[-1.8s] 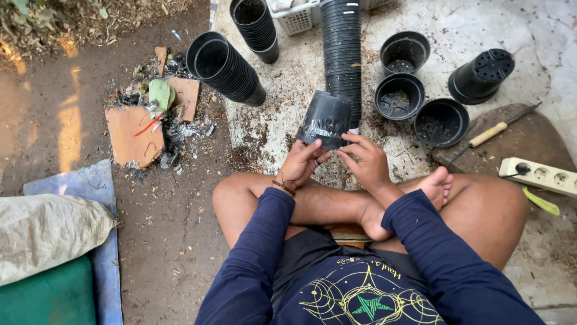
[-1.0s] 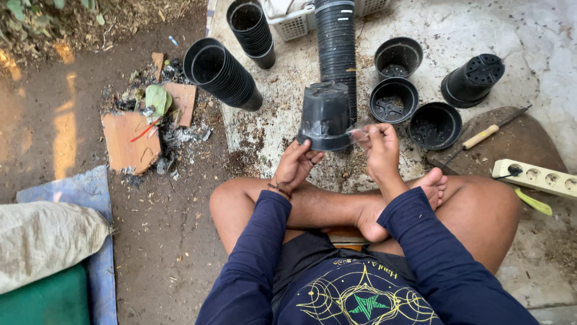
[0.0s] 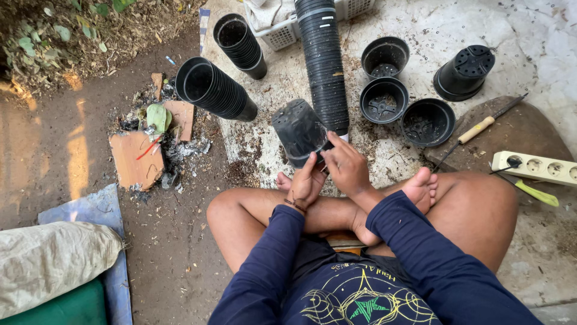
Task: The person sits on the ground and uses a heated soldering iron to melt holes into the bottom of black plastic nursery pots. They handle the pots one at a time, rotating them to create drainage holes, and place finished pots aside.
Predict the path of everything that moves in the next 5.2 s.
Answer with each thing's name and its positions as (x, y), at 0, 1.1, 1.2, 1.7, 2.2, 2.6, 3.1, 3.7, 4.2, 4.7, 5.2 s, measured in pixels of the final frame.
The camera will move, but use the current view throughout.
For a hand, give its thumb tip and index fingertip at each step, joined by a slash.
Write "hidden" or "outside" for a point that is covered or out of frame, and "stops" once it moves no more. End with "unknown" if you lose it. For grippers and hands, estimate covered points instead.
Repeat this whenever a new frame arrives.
black plastic nursery pot: (300, 133) (298, 139) (300, 137) (313, 143) (317, 141) (328, 142) (353, 153) (339, 151) (349, 156) (324, 141) (289, 140)
clear plastic tape strip: (325, 140) (401, 113) (392, 125) (334, 140) (350, 141) (358, 152) (411, 98) (354, 150) (459, 71) (569, 89) (436, 98)
left hand: (313, 152)/(316, 141) (271, 149)/(285, 142) (274, 147)/(288, 141) (311, 157)/(308, 145) (327, 157)/(325, 150) (335, 155)/(329, 143) (345, 173)/(347, 161) (350, 163)/(350, 154) (340, 182)/(341, 173) (322, 164)/(318, 155) (307, 149)/(304, 145)
right hand: (325, 153)/(329, 153) (394, 115)/(395, 112) (376, 121)/(376, 115) (331, 151)/(336, 155) (348, 150)/(347, 157) (355, 156)/(354, 163) (425, 84)/(431, 96) (353, 148)/(348, 156) (536, 25)/(517, 48) outside (462, 86)/(454, 89)

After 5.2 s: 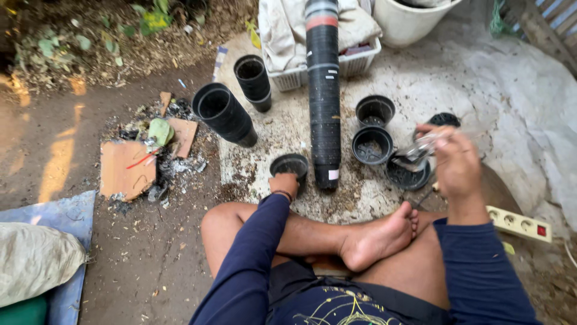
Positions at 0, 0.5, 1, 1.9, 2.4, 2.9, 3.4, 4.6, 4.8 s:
black plastic nursery pot: (289, 169) (295, 195) stops
clear plastic tape strip: (420, 149) (341, 170) (329, 163) (323, 174) (319, 177) (319, 172) (321, 170) hidden hidden
left hand: (301, 182)/(297, 178) (324, 180)/(327, 157) (306, 159)/(311, 160) (320, 173)/(322, 168) (314, 171)/(319, 166) (318, 174)/(317, 169) (317, 175)/(310, 174) (314, 176)/(317, 162) (308, 177)/(324, 167)
right hand: (440, 142)/(434, 143) (353, 166)/(340, 171) (355, 166)/(351, 164) (322, 177)/(325, 168) (321, 178)/(323, 161) (321, 174)/(323, 168) (326, 171)/(327, 165) (314, 167)/(317, 150) (317, 165)/(317, 150)

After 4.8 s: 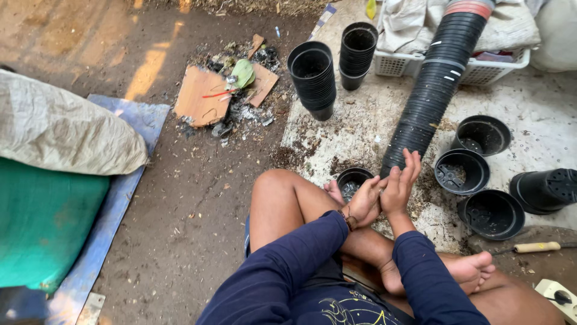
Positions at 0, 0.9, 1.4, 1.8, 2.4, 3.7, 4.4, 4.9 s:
black plastic nursery pot: (354, 185) (354, 185) (354, 185) (354, 185) (354, 185) (362, 144) (377, 160) (478, 175)
left hand: (380, 175)/(401, 173) (385, 172)/(406, 171) (391, 177)/(403, 168) (391, 183)/(404, 185) (242, 102)/(236, 105) (363, 166)/(351, 122) (374, 185)/(366, 136) (371, 169)/(368, 138)
right hand: (398, 168)/(404, 152) (407, 165)/(423, 146) (420, 162)/(437, 147) (404, 168)/(427, 150) (409, 163)/(416, 161) (403, 171)/(416, 147) (371, 177)/(415, 147) (515, 155)/(495, 162)

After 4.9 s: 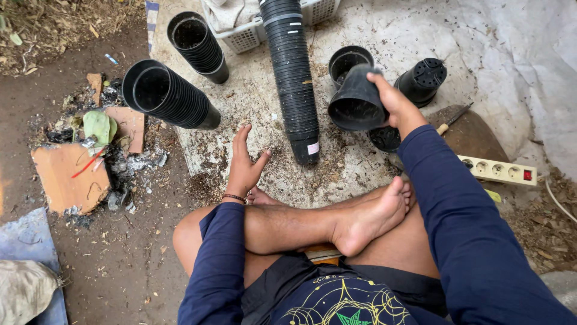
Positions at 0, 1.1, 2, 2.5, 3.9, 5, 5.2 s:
black plastic nursery pot: (359, 99) (415, 86) stops
black plastic nursery pot: (383, 139) (383, 139) (389, 96) (347, 120) (190, 205) (202, 205) (222, 187)
soldering iron with wooden handle: (444, 127) (445, 135) (494, 121) (483, 108) hidden (400, 114) (403, 114)
left hand: (269, 152)/(248, 126) (360, 165)/(361, 156) (366, 101)/(367, 92) (315, 123)/(321, 109) (342, 178)/(365, 175) (413, 181)/(432, 189) (410, 182)/(429, 191)
right hand: (368, 73)/(362, 84) (421, 138)/(417, 133) (458, 112)/(470, 113) (477, 117)/(479, 113) (420, 120)/(407, 125) (431, 119)/(416, 125) (431, 120)/(418, 128)

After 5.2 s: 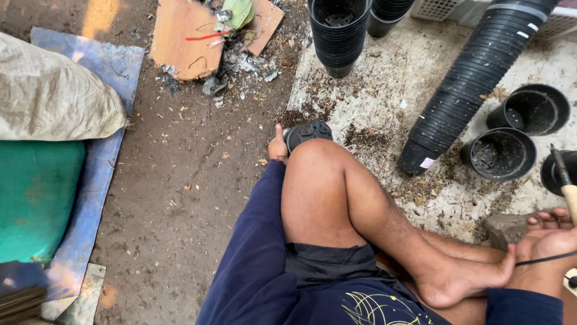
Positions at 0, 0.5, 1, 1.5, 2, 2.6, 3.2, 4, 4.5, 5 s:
black plastic nursery pot: (308, 135) (321, 125) (313, 113) (379, 90) (437, 157) (432, 156) (431, 154) (470, 178) (477, 182) (488, 186)
soldering iron with wooden handle: (571, 197) (573, 204) (574, 199) (522, 150) (519, 152) (512, 151) (541, 176) (539, 185) (520, 193) (515, 197)
left hand: (505, 257)/(519, 278) (502, 252)/(509, 276) (281, 94)/(293, 106) (363, 84)/(366, 77) (414, 157)/(415, 150) (408, 159)/(407, 153) (393, 130)/(411, 125) unknown
right hand: outside/(560, 215) outside/(570, 216) (575, 214)/(569, 209) (511, 161)/(522, 157) (454, 166)/(506, 154) (493, 160)/(505, 153) (513, 179)/(538, 179) (446, 203)/(524, 192) (434, 202)/(510, 206) (433, 201)/(506, 209)

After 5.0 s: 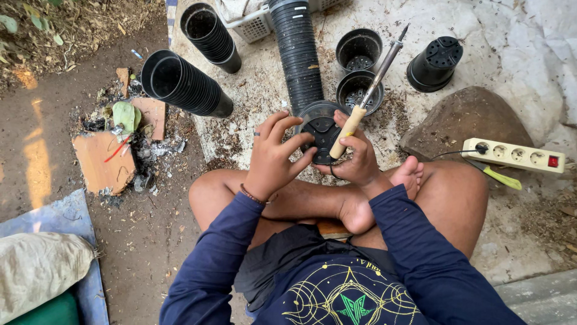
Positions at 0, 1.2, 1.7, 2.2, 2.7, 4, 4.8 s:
soldering iron with wooden handle: (350, 127) (356, 133) (351, 132) (349, 134) (353, 129) (339, 142) (348, 132)
left hand: (311, 150)/(307, 140) (319, 148)/(309, 113) (288, 125)/(285, 108) (303, 151)/(304, 129) (287, 142)/(278, 135) (306, 119)/(296, 94) (295, 113)/(309, 105)
right hand: (312, 166)/(343, 141) (315, 168)/(347, 145) (313, 167)/(342, 146) (314, 165)/(339, 147) (315, 159)/(344, 144) (312, 164)/(330, 156) (311, 168)/(339, 143)

